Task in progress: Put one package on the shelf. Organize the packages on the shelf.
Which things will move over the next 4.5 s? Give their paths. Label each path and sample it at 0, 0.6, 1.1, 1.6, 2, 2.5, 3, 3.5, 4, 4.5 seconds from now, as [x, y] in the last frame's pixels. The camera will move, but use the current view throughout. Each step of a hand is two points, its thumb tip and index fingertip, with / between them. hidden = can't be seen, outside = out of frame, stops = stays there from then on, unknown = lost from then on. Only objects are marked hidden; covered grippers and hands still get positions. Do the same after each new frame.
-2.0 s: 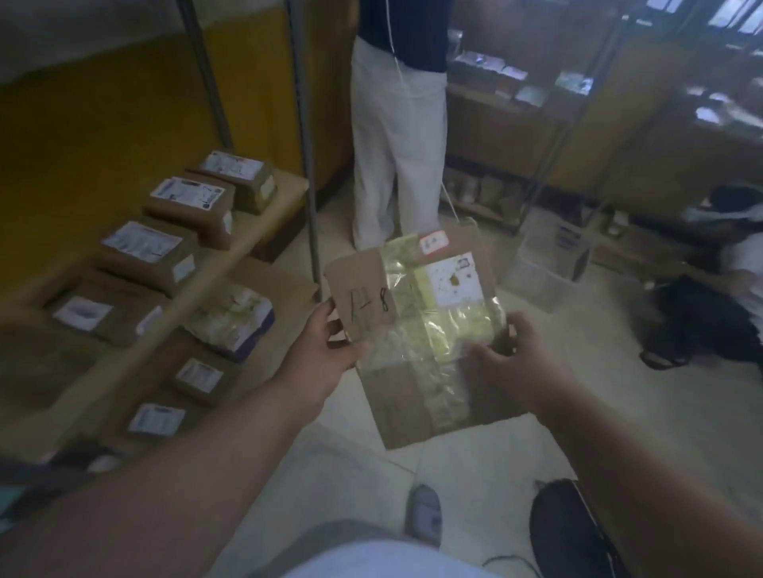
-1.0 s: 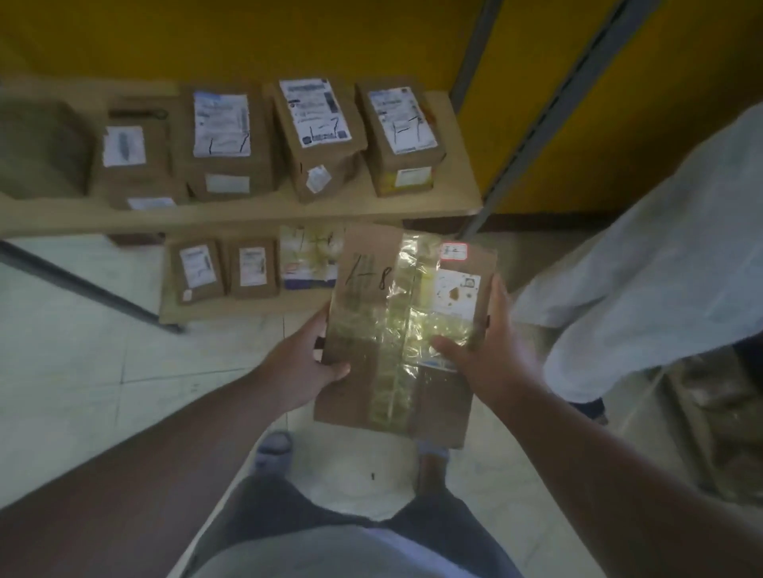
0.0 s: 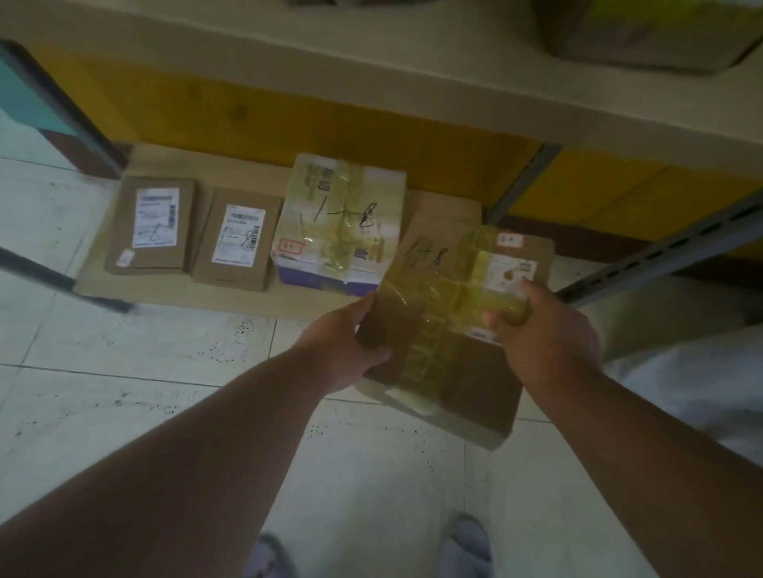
brown box with yellow tape: [451, 328] [441, 270] [445, 275] hidden hidden hidden hidden hidden hidden hidden
left hand: [389, 351]/[377, 285] [413, 298]/[398, 260] [406, 313]/[402, 290] [341, 516]/[318, 455] unknown
right hand: [490, 309]/[515, 283] [472, 246]/[489, 237] [454, 266]/[466, 254] [425, 441]/[436, 367] unknown

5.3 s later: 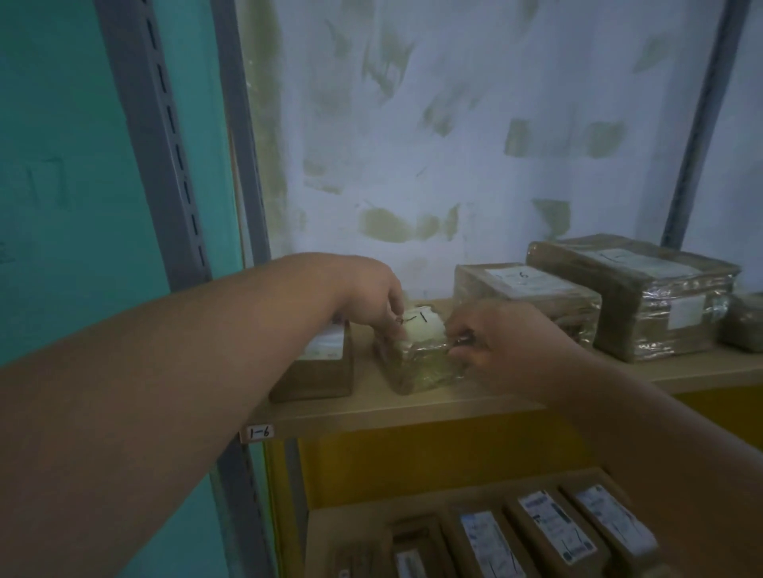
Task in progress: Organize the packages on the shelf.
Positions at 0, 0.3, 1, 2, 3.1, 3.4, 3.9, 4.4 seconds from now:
small tape-wrapped box marked 1-6: [417, 348] [443, 292] [455, 248] [423, 354] [422, 348] stops
medium brown box with black print: [531, 298] [531, 298] [531, 298] [531, 298] [536, 316] [530, 324] [522, 326] [525, 332]
large tape-wrapped brown box: [638, 292] [638, 292] [638, 292] [638, 292] [638, 292] [638, 292] [638, 292] [652, 298]
left hand: [407, 334]/[401, 311] [408, 271]/[427, 257] [455, 238]/[410, 224] [408, 360]/[403, 355] [518, 274]/[502, 268] [515, 291]/[499, 287] [506, 292]/[488, 290] [630, 262]/[611, 253]
right hand: [447, 346]/[444, 333] [489, 291]/[484, 275] [523, 222]/[502, 220] [429, 332]/[423, 320] [555, 309]/[560, 293] [554, 317]/[561, 298] [544, 321]/[549, 301] [714, 283]/[703, 254]

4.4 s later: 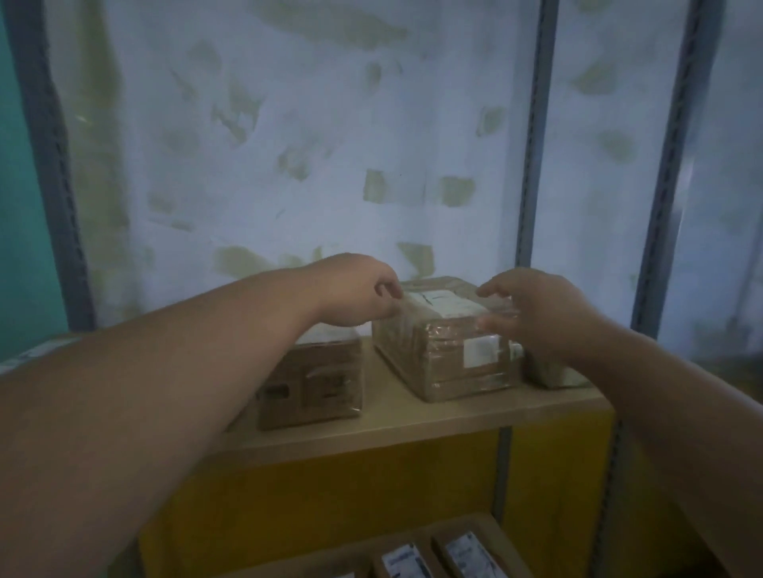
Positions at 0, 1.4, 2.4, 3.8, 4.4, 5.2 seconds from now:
large tape-wrapped brown box: [447, 337] [447, 341] [483, 360] [483, 360] hidden hidden
crumpled tape-wrapped parcel: [554, 367] [554, 367] [556, 346] [672, 391] hidden hidden
left hand: [403, 302]/[401, 294] [433, 298]/[417, 299] [544, 350]/[522, 330] outside outside outside
right hand: [474, 323]/[472, 296] [519, 311]/[509, 286] [570, 353]/[559, 344] [531, 554]/[492, 474] outside outside

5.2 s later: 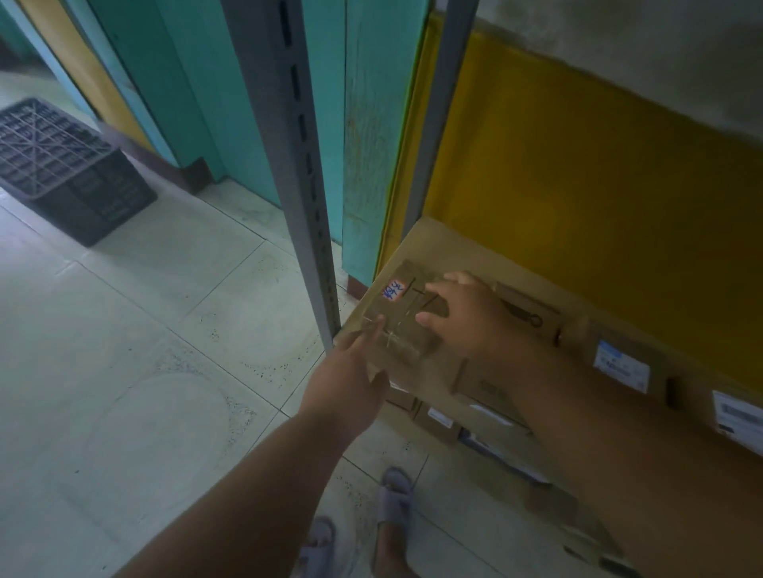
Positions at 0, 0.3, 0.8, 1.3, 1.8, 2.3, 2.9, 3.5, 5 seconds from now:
flat brown box with black wrench print: [501, 364] [501, 364] [509, 354] [494, 348] [502, 343] [523, 334] stops
brown box with blue-marked label: [620, 367] [620, 367] [620, 367] [620, 367] [620, 367] [610, 402] [610, 394] stops
brown box with black barcode label: [733, 420] [733, 420] [733, 420] [733, 420] [733, 420] [733, 420] [730, 465] [714, 485] [731, 471]
left hand: [385, 367]/[380, 307] [381, 363]/[378, 304] [469, 422]/[494, 377] [458, 414]/[474, 373] [503, 409]/[526, 391] [581, 406]/[598, 376] [757, 496]/outside outside [753, 485]/outside
right hand: [418, 314]/[429, 282] [432, 309]/[443, 275] [505, 351]/[514, 309] [490, 350]/[500, 309] [609, 421]/[624, 388] [597, 450]/[610, 426] outside outside outside

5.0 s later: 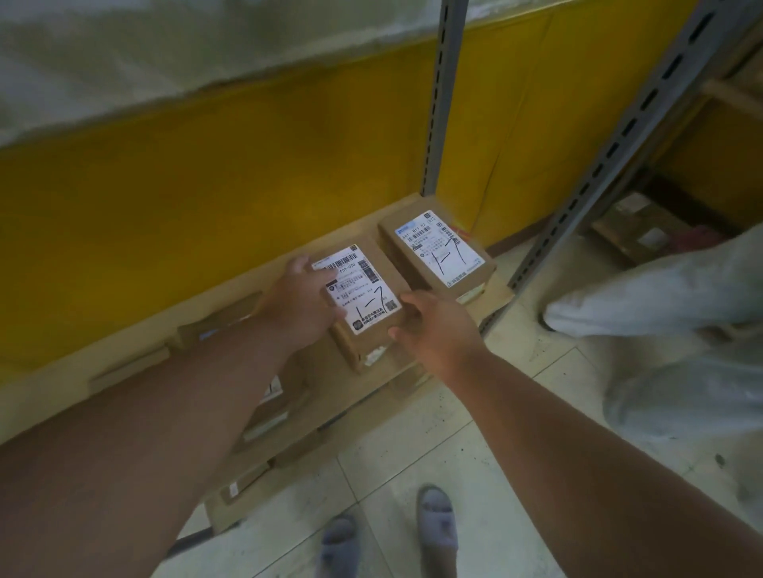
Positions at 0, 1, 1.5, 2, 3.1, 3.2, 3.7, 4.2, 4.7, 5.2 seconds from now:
flat brown box with label and small sticker: hidden hidden hidden [233, 465] [233, 465] [232, 466] [230, 460] [228, 465] [220, 456] [220, 456]
brown box with blue-marked label: [244, 369] [243, 367] [242, 368] [182, 438] hidden hidden hidden hidden hidden hidden
brown box with black barcode label: [358, 298] [357, 281] [357, 281] [357, 281] hidden hidden hidden hidden hidden hidden
left hand: [344, 310]/[332, 267] [257, 420]/[229, 384] [259, 416]/[234, 377] outside [241, 503]/[232, 487] [243, 500]/[237, 483] [231, 514]/[223, 494] [245, 494]/[242, 479] [276, 454]/[268, 434] [272, 458]/[266, 439]
right hand: [391, 327]/[400, 291] [263, 360]/[245, 319] [270, 363]/[264, 331] outside/[86, 515] [230, 487]/[221, 465] [233, 478]/[223, 459] [244, 470]/[233, 451] [268, 462]/[268, 447] [296, 454]/[294, 444] [295, 455]/[294, 448]

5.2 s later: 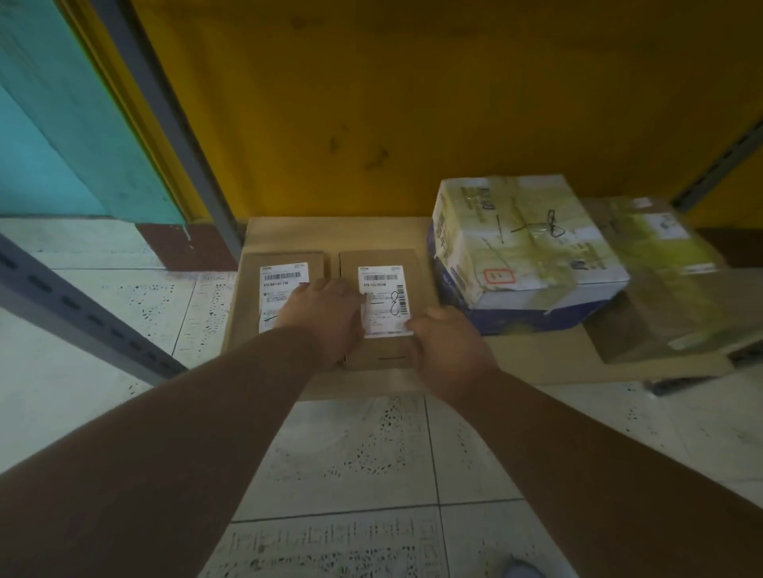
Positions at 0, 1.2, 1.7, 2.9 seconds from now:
brown box with yellow tape: [662, 274] [662, 274] [645, 274] [607, 270]
white and blue taped box: [525, 253] [526, 276] [559, 252] [559, 252]
flat brown box with label: [381, 305] [382, 273] [382, 273] hidden
left hand: [363, 324]/[364, 294] [491, 310]/[488, 284] [691, 274]/[666, 265] [638, 299]/[612, 257]
right hand: [409, 336]/[406, 331] [580, 299]/[583, 290] [755, 328]/[750, 294] [694, 312]/[691, 297]

